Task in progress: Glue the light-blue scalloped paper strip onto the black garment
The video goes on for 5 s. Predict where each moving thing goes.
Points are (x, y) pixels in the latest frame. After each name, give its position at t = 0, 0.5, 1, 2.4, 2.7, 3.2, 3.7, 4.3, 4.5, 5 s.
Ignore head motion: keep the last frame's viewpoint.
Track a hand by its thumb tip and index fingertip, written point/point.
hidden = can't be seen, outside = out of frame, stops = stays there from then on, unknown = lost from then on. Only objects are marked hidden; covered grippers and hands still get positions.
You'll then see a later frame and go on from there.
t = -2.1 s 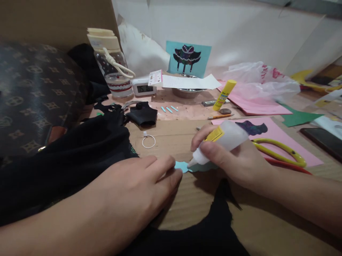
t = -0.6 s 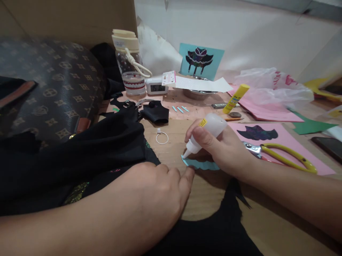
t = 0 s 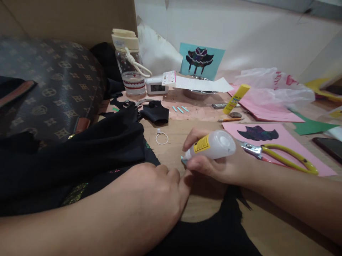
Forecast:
white glue bottle with yellow label: (211, 146) (209, 139) (209, 138) (209, 138) (215, 136) (212, 135) (208, 139) (280, 101) (275, 129) (228, 139)
left hand: (168, 197)/(180, 182) (168, 197)/(181, 177) (166, 197)/(179, 180) (166, 197)/(178, 180) (167, 197)/(180, 179) (170, 192)/(184, 176) (169, 195)/(180, 178) (161, 190)/(186, 176) (162, 196)/(186, 180) (161, 199)/(182, 176)
right hand: (177, 163)/(193, 160) (180, 144)/(190, 154) (182, 142)/(193, 155) (182, 142)/(192, 154) (187, 137)/(199, 152) (187, 134)/(199, 152) (180, 145)/(192, 156) (260, 83)/(226, 119) (240, 120)/(231, 133) (195, 143)/(207, 157)

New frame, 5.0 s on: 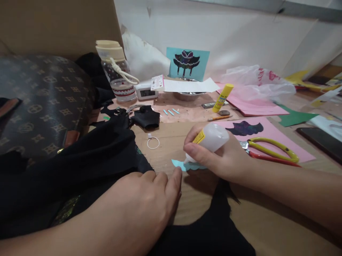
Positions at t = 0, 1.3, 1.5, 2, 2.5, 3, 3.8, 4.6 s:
white glue bottle with yellow label: (208, 140) (204, 141) (203, 141) (207, 141) (206, 141) (206, 141) (226, 140) (221, 141)
right hand: (178, 147)/(193, 158) (177, 147)/(198, 158) (177, 147)/(197, 159) (180, 147)/(199, 160) (178, 148)/(198, 159) (177, 149)/(195, 158) (196, 143)/(214, 155) (195, 144)/(210, 154)

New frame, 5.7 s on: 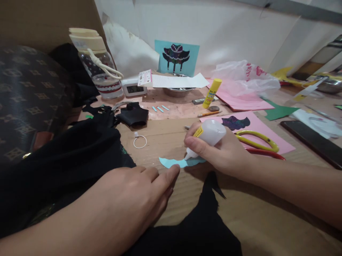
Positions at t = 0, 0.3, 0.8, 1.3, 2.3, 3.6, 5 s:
white glue bottle with yellow label: (206, 137) (206, 137) (208, 136) (207, 138) (237, 137) (221, 139) (217, 141)
left hand: (155, 188)/(175, 170) (155, 188)/(175, 170) (156, 187)/(175, 168) (155, 187)/(176, 169) (153, 189)/(170, 183) (163, 184)/(179, 172) (172, 188)/(186, 166)
right hand: (180, 141)/(198, 151) (179, 141)/(196, 151) (182, 139)/(200, 150) (180, 143)/(200, 155) (208, 140)/(211, 148) (195, 142)/(207, 153) (192, 143)/(209, 156)

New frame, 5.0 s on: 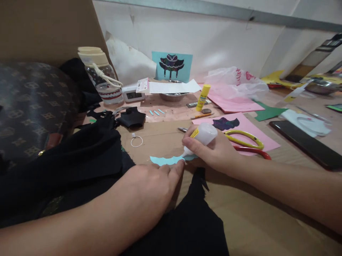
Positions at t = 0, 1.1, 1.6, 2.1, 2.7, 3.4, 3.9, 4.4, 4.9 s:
white glue bottle with yellow label: (200, 138) (202, 137) (201, 138) (215, 130) (208, 133) (208, 133) (207, 133) (210, 132) (208, 134)
left hand: (164, 182)/(178, 163) (164, 200)/(181, 168) (164, 198)/(181, 168) (162, 191)/(182, 166) (159, 196)/(181, 168) stops
right hand: (178, 140)/(195, 151) (181, 142)/(187, 147) (179, 142)/(186, 147) (190, 133)/(197, 140) (187, 134)/(201, 146) (186, 134)/(202, 146) (187, 133)/(201, 145) (188, 132)/(202, 143) (185, 138)/(200, 146)

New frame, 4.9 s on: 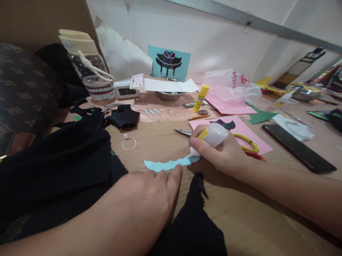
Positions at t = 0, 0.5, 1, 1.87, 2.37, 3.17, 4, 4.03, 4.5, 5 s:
white glue bottle with yellow label: (209, 138) (243, 129) (229, 130) (224, 130) (221, 131) (220, 132) (220, 131) (220, 131) (221, 132) (222, 134)
left hand: (154, 206)/(177, 173) (153, 203)/(178, 178) (177, 195)/(196, 163) (176, 195)/(195, 162) (180, 193)/(195, 163) (177, 199)/(193, 165) (176, 198)/(194, 162) (177, 198)/(194, 162) (176, 199)/(193, 165) (178, 194)/(194, 163)
right hand: (185, 141)/(200, 150) (218, 124)/(220, 132) (207, 131)/(212, 132) (205, 128)/(215, 140) (202, 129)/(213, 141) (202, 129)/(213, 140) (202, 130)/(215, 143) (203, 130)/(215, 143) (203, 130)/(215, 142) (201, 135)/(212, 143)

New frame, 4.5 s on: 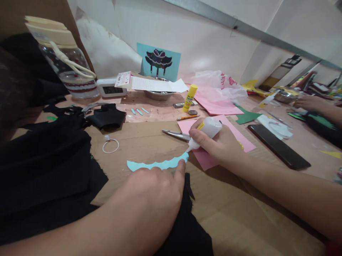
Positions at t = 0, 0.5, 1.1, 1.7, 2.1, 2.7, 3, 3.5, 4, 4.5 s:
white glue bottle with yellow label: (205, 132) (206, 135) (212, 137) (207, 139) (238, 121) (211, 128) (153, 133) (144, 139) (141, 141) (141, 142)
left hand: (161, 203)/(180, 166) (163, 198)/(181, 164) (161, 196)/(181, 161) (161, 196)/(181, 162) (162, 195)/(185, 164) (122, 241)/(149, 196) (128, 228)/(145, 193) (137, 225)/(147, 186) (141, 225)/(148, 185) (142, 223)/(149, 185)
right hand: (188, 131)/(200, 143) (186, 136)/(197, 144) (188, 138)/(197, 142) (182, 142)/(195, 150) (226, 108)/(214, 123) (200, 115)/(195, 127) (106, 149)/(143, 149) (113, 144)/(131, 149) (109, 153)/(129, 152) (110, 151)/(130, 155)

